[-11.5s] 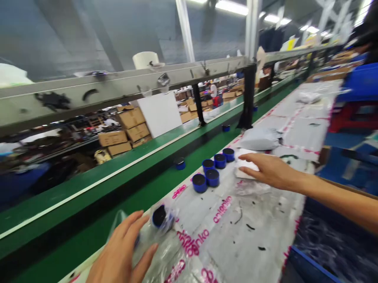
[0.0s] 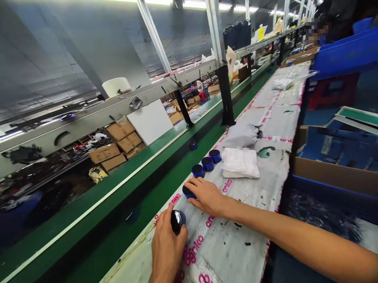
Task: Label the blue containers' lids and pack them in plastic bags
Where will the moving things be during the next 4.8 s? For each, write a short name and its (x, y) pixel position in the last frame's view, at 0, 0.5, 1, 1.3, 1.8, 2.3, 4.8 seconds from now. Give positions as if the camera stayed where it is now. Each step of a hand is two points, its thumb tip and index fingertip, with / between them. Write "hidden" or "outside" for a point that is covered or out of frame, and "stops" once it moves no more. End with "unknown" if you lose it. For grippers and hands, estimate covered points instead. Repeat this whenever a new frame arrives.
blue container with black lid: (178, 221) (179, 224) (174, 219) (174, 223) (171, 226) (176, 218) hidden
blue container with black lid: (189, 190) (192, 194) (205, 195) (207, 198) (212, 207) (203, 197) (187, 193)
blue container with black lid: (198, 171) (198, 171) (198, 171) (198, 171) (198, 171) (198, 171) (191, 196)
left hand: (181, 222)/(174, 204) (178, 228)/(180, 208) (179, 219)/(178, 210) (171, 235)/(176, 208) (169, 238)/(174, 211) (176, 226)/(177, 200) unknown
right hand: (191, 198)/(185, 186) (191, 205)/(189, 188) (205, 203)/(195, 187) (210, 210)/(195, 190) (216, 223)/(204, 201) (207, 211)/(201, 192) (198, 207)/(186, 184)

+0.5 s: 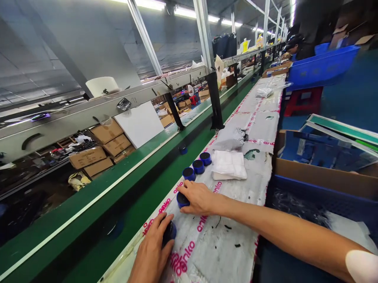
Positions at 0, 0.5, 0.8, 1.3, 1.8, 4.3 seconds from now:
blue container with black lid: (169, 233) (164, 228) (164, 232) (160, 235) (166, 227) hidden
blue container with black lid: (183, 200) (196, 200) (198, 203) (203, 212) (194, 202) (178, 199)
blue container with black lid: (189, 175) (189, 175) (189, 175) (189, 175) (189, 175) (182, 203)
left hand: (168, 237)/(171, 215) (169, 227)/(168, 218) (161, 245)/(167, 216) (158, 250)/(164, 219) (166, 236)/(167, 207) unknown
right hand: (182, 211)/(180, 193) (196, 208)/(186, 192) (201, 216)/(186, 195) (207, 228)/(195, 206) (198, 217)/(192, 198) (189, 214)/(176, 190)

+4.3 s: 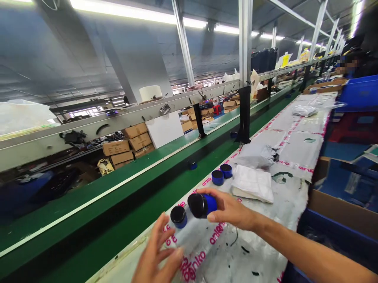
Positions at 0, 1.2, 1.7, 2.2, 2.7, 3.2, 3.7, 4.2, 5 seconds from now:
blue container with black lid: (201, 205) (204, 194) stops
blue container with black lid: (217, 178) (216, 176) (214, 190) hidden hidden hidden (193, 230) (189, 240) (164, 228)
blue container with black lid: (226, 171) hidden hidden (221, 173) (225, 225) (222, 221) (216, 183) (216, 181) (217, 185)
right hand: (208, 217)/(196, 192) (217, 181)/(207, 170) (218, 170)/(212, 166) (222, 179)/(216, 167) (222, 203)/(218, 209) (228, 229)/(215, 206) (222, 186)/(206, 174) (217, 186)/(214, 179) (224, 189)/(211, 182)

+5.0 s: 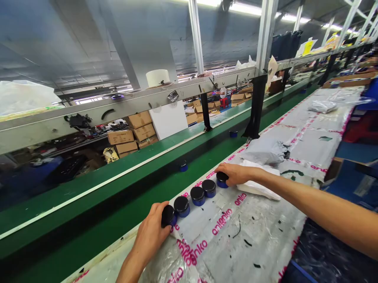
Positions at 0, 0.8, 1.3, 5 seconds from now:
blue container with black lid: hidden (178, 168) (148, 209) hidden
yellow label sheet: hidden hidden outside (212, 277)
left hand: (165, 227)/(169, 204) (165, 232)/(166, 204) (146, 230)/(135, 199) (202, 257)/(190, 240)
right hand: (229, 183)/(216, 175) (186, 170)/(184, 157) (147, 213)/(142, 197) (220, 262)/(208, 260)

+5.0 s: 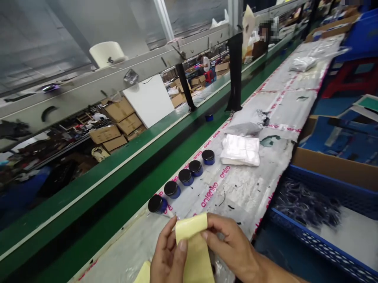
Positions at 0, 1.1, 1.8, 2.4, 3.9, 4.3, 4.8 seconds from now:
yellow label sheet: (194, 248) (178, 255) (183, 255) (139, 226) (144, 276) (150, 282) (149, 281)
left hand: (184, 235)/(177, 221) (170, 230)/(160, 215) (167, 235)/(159, 219) (134, 252)/(136, 251) (140, 254)/(149, 266) (148, 251)/(152, 254) (149, 248)/(149, 252)
right hand: (202, 233)/(192, 233) (180, 235)/(178, 225) (174, 227)/(170, 213) (143, 241)/(141, 232) (152, 247)/(148, 257) (155, 247)/(153, 257) (155, 236)/(151, 243)

